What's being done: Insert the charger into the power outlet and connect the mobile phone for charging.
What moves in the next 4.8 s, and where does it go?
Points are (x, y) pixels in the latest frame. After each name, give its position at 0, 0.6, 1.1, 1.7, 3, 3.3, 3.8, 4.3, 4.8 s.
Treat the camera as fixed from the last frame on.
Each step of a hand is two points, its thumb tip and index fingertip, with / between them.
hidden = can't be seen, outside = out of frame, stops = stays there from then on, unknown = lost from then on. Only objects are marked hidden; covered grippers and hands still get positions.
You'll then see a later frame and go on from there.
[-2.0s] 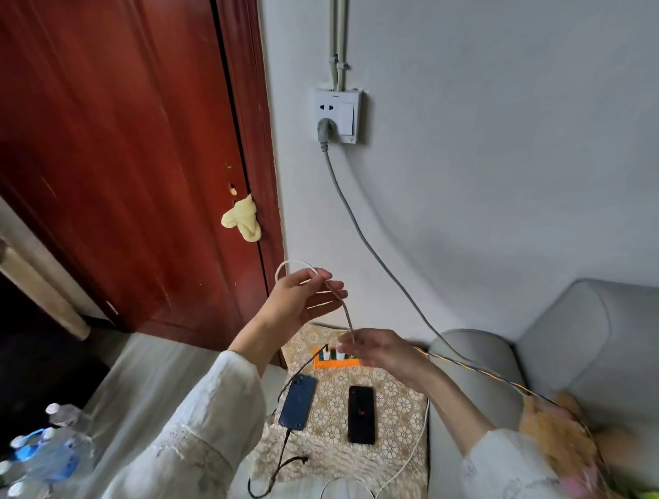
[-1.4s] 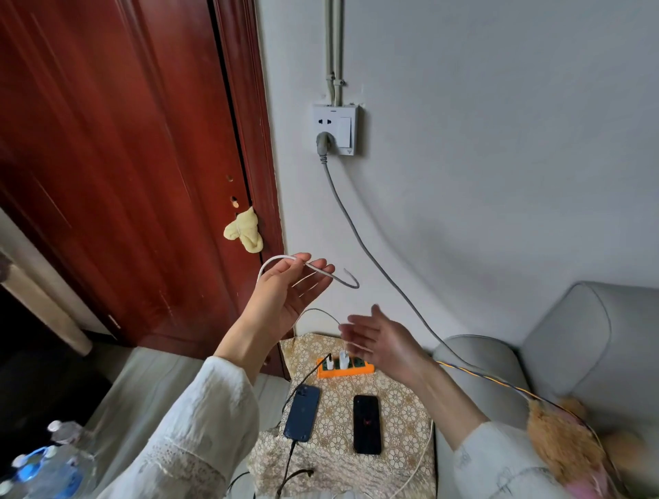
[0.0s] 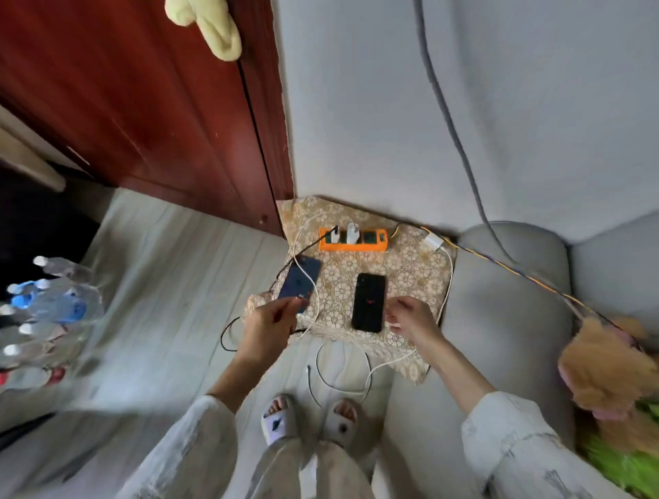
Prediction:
black phone with red spider emblem: (369, 302) (367, 301) (355, 293) (417, 109) (438, 162) (426, 198) (415, 259) (343, 297) (325, 294)
white charging cable: (312, 286) (310, 302) (307, 291) (258, 295) (268, 298) (289, 319) (234, 332) (222, 367) (197, 351)
left hand: (295, 299)/(309, 305) (289, 330)/(292, 334) (298, 305)/(304, 309) (308, 125)/(333, 119) (320, 174)/(321, 192) (315, 216)/(318, 226) (230, 340)/(221, 327) (218, 350)/(218, 348) (220, 349)/(217, 347)
right hand: (390, 305)/(382, 308) (346, 305)/(383, 301) (349, 276)/(350, 295) (458, 14)/(383, 108) (428, 111)/(414, 152) (402, 162)/(394, 193) (386, 248)/(404, 257) (324, 294)/(351, 301) (311, 295)/(350, 291)

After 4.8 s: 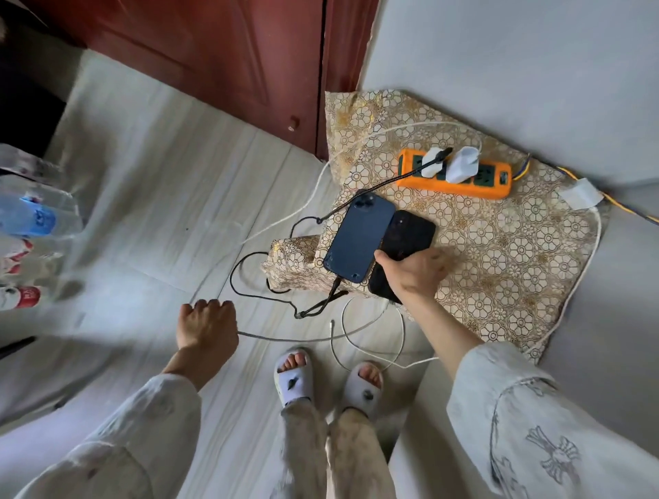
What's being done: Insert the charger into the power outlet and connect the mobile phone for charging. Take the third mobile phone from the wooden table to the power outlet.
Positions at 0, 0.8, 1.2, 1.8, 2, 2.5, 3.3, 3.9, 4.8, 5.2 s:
white charging cable: (198, 296) (268, 270) stops
left hand: (232, 314)/(226, 308) (238, 359)/(244, 336) outside unknown
right hand: (377, 251)/(438, 252) (372, 302)/(392, 282) outside/(208, 498) unknown

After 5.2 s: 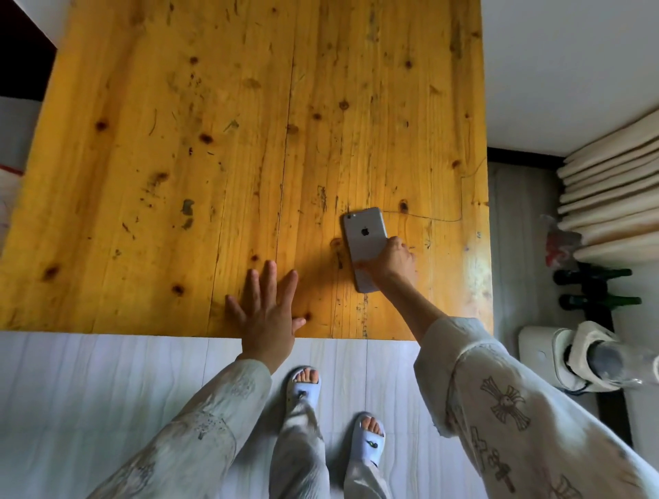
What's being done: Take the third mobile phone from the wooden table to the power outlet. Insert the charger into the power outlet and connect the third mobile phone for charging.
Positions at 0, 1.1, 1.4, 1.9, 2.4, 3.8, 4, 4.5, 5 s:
silver iPhone: (368, 248) outside hidden hidden hidden hidden hidden hidden hidden
left hand: (305, 313)/(294, 266) outside unknown
right hand: (359, 263)/(386, 248) outside unknown

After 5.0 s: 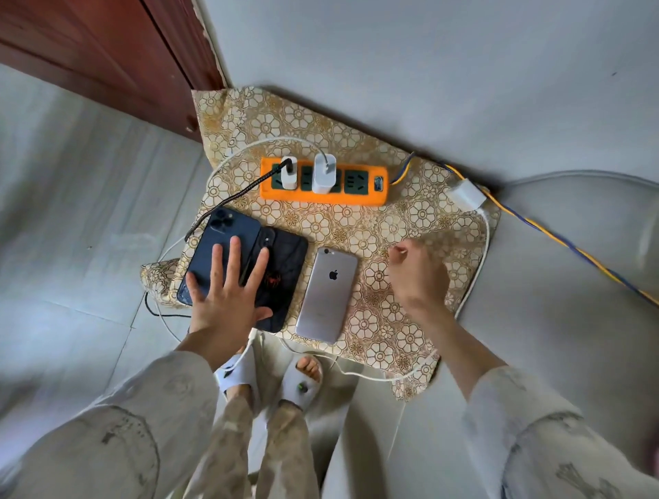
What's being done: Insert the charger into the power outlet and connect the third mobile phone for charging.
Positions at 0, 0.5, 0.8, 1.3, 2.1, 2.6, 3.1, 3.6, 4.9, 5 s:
white charger adapter: (466, 196) (456, 188) (385, 175) (369, 177) (355, 179) (353, 180) (358, 180) stops
white charging cable: (402, 377) (412, 374) (411, 361) (402, 364) (367, 356) (354, 357) (345, 353) (322, 381) hidden hidden
left hand: (274, 305)/(259, 246) (274, 306)/(261, 247) (274, 306)/(261, 247) (275, 307)/(261, 247) (276, 303)/(260, 246) (276, 300)/(258, 245) (260, 300)/(256, 247) (276, 444)/(289, 458) unknown
right hand: (393, 245)/(396, 250) (457, 200)/(474, 190) (392, 174)/(398, 155) (374, 165)/(380, 165) (343, 163)/(367, 155) (343, 158)/(360, 164) (333, 353)/(322, 359) (340, 372)/(322, 375) unknown

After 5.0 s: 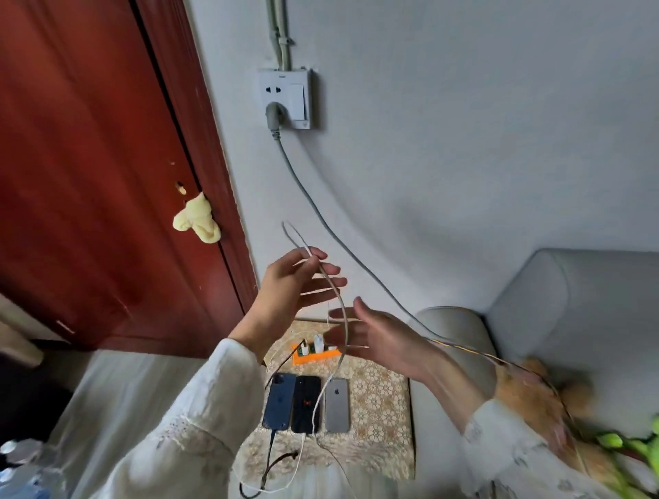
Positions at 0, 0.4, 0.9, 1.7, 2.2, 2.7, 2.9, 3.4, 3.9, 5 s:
white charging cable: (317, 263) (324, 261) (316, 271) (309, 232) (338, 265) (366, 294) (370, 312) (406, 320) (367, 386) (272, 398)
left hand: (316, 256)/(327, 260) (272, 261)/(281, 284) (250, 279)/(264, 285) (233, 262)/(247, 273) (317, 281)/(309, 270) (328, 309)/(324, 342) (328, 328)/(326, 357) (336, 298)/(330, 290) (341, 355)/(341, 356) (338, 400)/(332, 402)
right hand: (347, 301)/(326, 318) (377, 309)/(369, 316) (382, 302)/(381, 307) (396, 322)/(395, 332) (374, 293)/(378, 311) (424, 288)/(425, 302) (424, 299)/(421, 311) (392, 314)/(381, 307) (361, 380)/(351, 380) (357, 406)/(351, 410)

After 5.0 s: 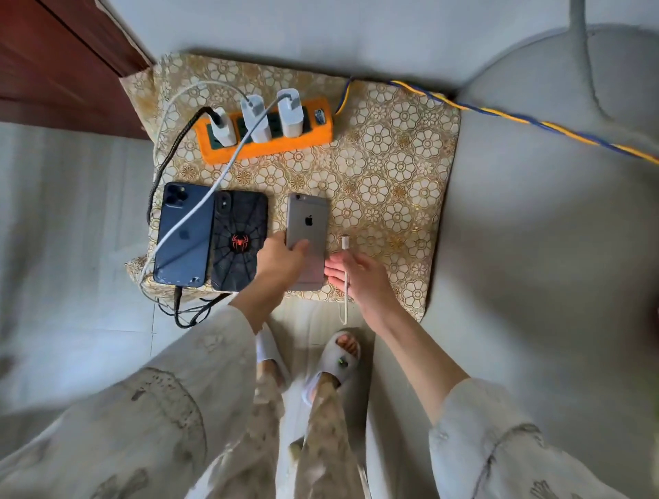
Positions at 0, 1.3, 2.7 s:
silver iPhone: (307, 240) (284, 236) (290, 243)
white charging cable: (170, 235) (157, 248) (155, 262)
left hand: (304, 241)/(293, 239) (283, 238)/(289, 237) (212, 287)/(235, 237)
right hand: (340, 254)/(327, 257) (315, 289)/(307, 296) (306, 256)/(300, 258)

